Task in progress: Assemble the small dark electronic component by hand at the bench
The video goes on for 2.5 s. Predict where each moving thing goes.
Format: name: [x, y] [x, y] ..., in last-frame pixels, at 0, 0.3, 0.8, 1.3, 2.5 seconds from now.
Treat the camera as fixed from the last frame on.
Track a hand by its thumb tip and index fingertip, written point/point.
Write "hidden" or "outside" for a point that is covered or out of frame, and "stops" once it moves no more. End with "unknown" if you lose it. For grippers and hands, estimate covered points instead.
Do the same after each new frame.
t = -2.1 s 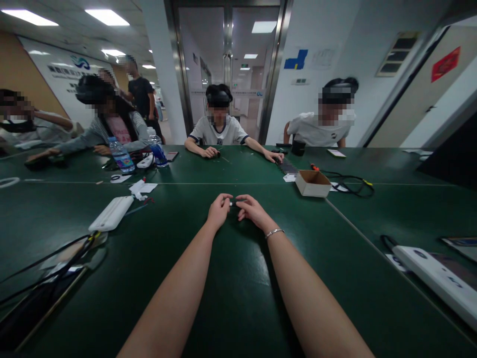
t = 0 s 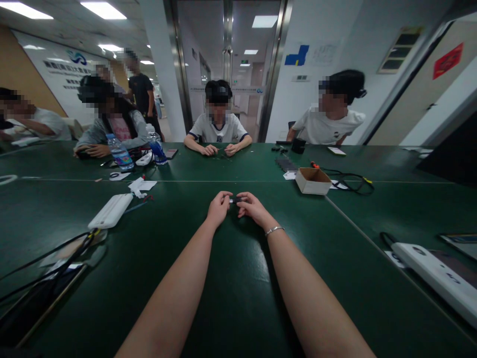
left hand: [229, 196]/[232, 195] [229, 197]/[232, 195] [229, 197]/[233, 196] [171, 216]/[171, 204] [145, 214]/[147, 201]

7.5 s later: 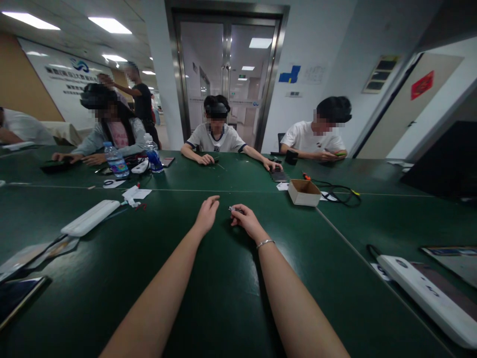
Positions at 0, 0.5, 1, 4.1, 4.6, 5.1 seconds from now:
left hand: [215, 203]/[218, 198] [229, 210]/[229, 209] [229, 212]/[229, 210] unknown
right hand: [230, 211]/[231, 209] [227, 214]/[228, 211] [235, 203]/[232, 208] [234, 216]/[231, 213] [232, 218]/[229, 214] [230, 219]/[229, 213]

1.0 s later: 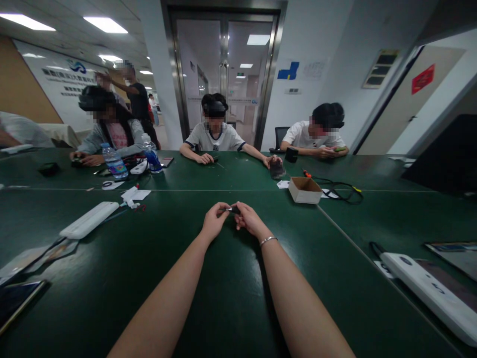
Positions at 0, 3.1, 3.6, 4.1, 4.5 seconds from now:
right hand: [235, 202]/[232, 207] [234, 215]/[231, 212] [232, 217]/[229, 213] [231, 218]/[229, 213] [228, 218]/[228, 214]

